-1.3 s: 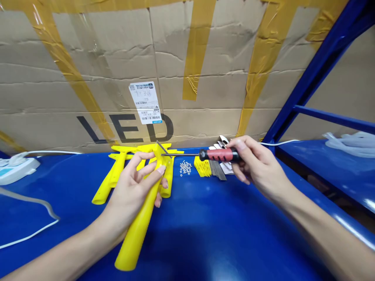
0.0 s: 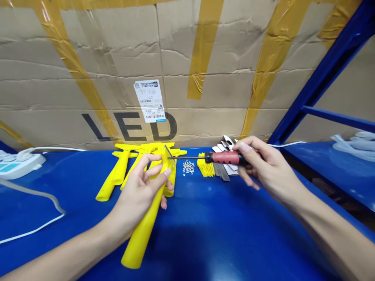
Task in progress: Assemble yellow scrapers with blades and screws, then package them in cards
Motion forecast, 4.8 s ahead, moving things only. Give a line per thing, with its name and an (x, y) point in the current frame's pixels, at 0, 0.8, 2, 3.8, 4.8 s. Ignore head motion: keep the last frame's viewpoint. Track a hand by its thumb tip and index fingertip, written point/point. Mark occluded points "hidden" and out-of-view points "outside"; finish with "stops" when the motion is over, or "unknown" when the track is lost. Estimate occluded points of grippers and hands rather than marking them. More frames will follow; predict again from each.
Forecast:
yellow scraper with blade: (150, 212) (146, 211) (145, 193) (186, 191) (180, 191)
red and black screwdriver: (221, 158) (220, 160) (206, 189) (204, 192) (204, 192)
black and white packaging card: hidden hidden (264, 156) (270, 162) (267, 135)
left hand: (178, 167)/(162, 162) (175, 166)/(160, 159) (172, 156)/(160, 137) (217, 169)/(216, 166) (211, 164)/(208, 161)
right hand: (237, 147)/(235, 153) (223, 155)/(226, 158) (199, 195)/(194, 192) (276, 158)/(269, 148) (264, 139)/(277, 141)

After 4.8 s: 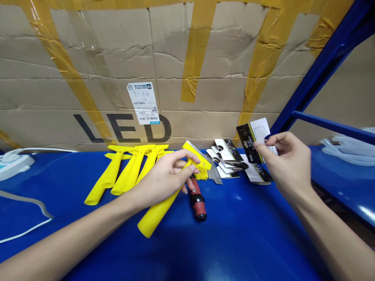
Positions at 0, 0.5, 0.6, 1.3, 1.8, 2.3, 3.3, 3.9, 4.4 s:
yellow scraper with blade: (170, 195) (153, 181) (155, 177) (161, 150) (175, 155) (183, 151) (181, 158) (199, 196) (128, 172)
black and white packaging card: (257, 140) (213, 166) (212, 169) (205, 166) (211, 169) (214, 173) (213, 173) (195, 191) (156, 136)
left hand: (202, 168)/(200, 165) (170, 153)/(155, 133) (167, 151)/(162, 138) (165, 143)/(164, 140) (178, 151)/(173, 147) (166, 137)/(170, 139) (164, 146)/(152, 146) (185, 169)/(179, 165) (139, 123)/(172, 139)
right hand: (255, 143)/(267, 146) (211, 158)/(212, 165) (211, 158)/(208, 167) (206, 161)/(212, 165) (209, 160)/(206, 147) (208, 156)/(205, 150) (218, 161)/(211, 150) (199, 175)/(202, 164) (175, 121)/(182, 121)

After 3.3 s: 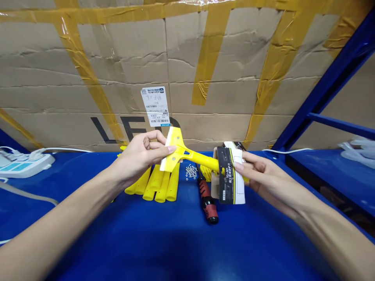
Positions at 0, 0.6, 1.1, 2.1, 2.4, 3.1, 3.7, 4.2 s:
yellow scraper with blade: (203, 161) (226, 198) (166, 173) (38, 176) (46, 192) (49, 186) (41, 186) (33, 186)
black and white packaging card: (230, 176) (214, 193) (180, 140) (82, 148) (79, 160) (79, 164) (68, 165) (65, 159)
left hand: (180, 148)/(167, 148) (200, 171)/(193, 166) (160, 127)/(187, 141) (71, 167)/(71, 162) (73, 175)/(82, 170) (74, 179)/(84, 171) (76, 173)/(84, 163) (121, 183)/(128, 183)
right hand: (232, 164)/(223, 153) (214, 177)/(215, 166) (192, 124)/(197, 124) (103, 141)/(100, 139) (104, 157)/(96, 154) (95, 168)/(94, 166) (88, 165)/(91, 166) (148, 166)/(164, 184)

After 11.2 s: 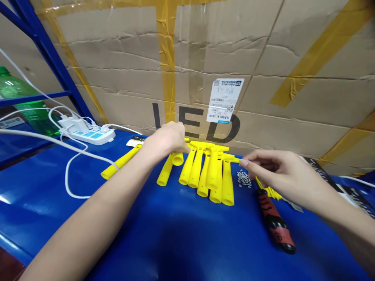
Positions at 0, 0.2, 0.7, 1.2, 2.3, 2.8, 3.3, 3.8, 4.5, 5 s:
yellow scraper handle: (178, 150) (201, 139) (225, 163) (237, 158) (235, 168) (232, 168) (231, 167) (225, 160) (214, 154) (217, 158)
yellow scraper handle: (166, 169) (166, 169) (168, 167) (176, 167) (183, 173) stops
metal scraper blade: hidden hidden hidden hidden hidden hidden hidden (298, 181) (276, 161) (269, 166)
left hand: (188, 152)/(181, 137) (204, 146)/(201, 130) (203, 149)/(192, 147) (195, 149)/(189, 150) (267, 183)/(260, 176) (263, 182)/(256, 174) (262, 181)/(256, 172) (254, 171)/(247, 160) (237, 163)/(233, 147) (241, 170)/(237, 159)
right hand: (239, 162)/(242, 171) (249, 143)/(239, 147) (255, 151)/(252, 151) (275, 144)/(269, 145) (303, 204)/(292, 192) (318, 201)/(303, 199) (317, 202)/(299, 198) (320, 190)/(289, 164) (277, 164)/(274, 157) (266, 168)/(263, 160)

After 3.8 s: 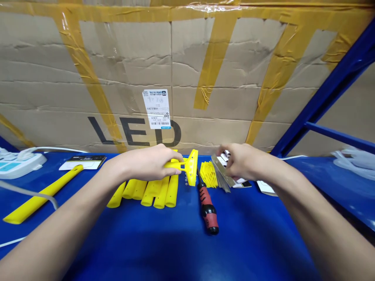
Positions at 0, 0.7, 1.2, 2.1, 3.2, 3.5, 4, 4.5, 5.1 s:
yellow scraper handle: (164, 165) (153, 162) (155, 166) stops
metal scraper blade: (221, 170) (195, 159) (188, 165) stops
small yellow clamp plate: hidden hidden hidden hidden (216, 162) (213, 154) (204, 155) (189, 163) (188, 162)
left hand: (181, 171)/(183, 161) (167, 168)/(171, 152) (170, 173)/(173, 162) (174, 168)/(174, 164) (174, 168)/(176, 163) (174, 168)/(175, 163) (172, 169)/(174, 162) (174, 167)/(170, 170) (183, 169)/(174, 168)
right hand: (232, 174)/(217, 157) (192, 162)/(196, 156) (183, 168)/(187, 160) (200, 154)/(200, 158) (218, 165)/(214, 154) (209, 154)/(219, 153) (201, 152)/(205, 140) (184, 160)/(194, 153) (182, 157)/(193, 161)

